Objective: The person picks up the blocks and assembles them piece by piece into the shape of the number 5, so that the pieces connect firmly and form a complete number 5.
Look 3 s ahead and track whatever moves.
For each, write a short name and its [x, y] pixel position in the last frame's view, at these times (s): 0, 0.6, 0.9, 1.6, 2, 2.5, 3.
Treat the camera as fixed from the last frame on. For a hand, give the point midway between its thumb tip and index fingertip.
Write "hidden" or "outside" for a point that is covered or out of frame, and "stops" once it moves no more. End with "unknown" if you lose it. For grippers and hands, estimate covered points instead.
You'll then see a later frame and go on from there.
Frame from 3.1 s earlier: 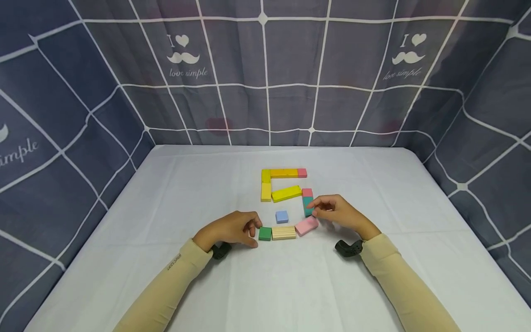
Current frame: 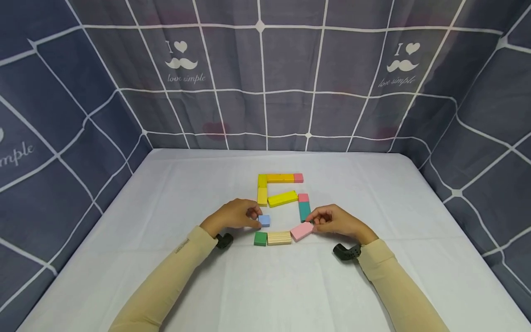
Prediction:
small light blue block: [264, 221] [250, 224] [247, 228] [250, 229] stops
left hand: [257, 225] [243, 226] [240, 232] stops

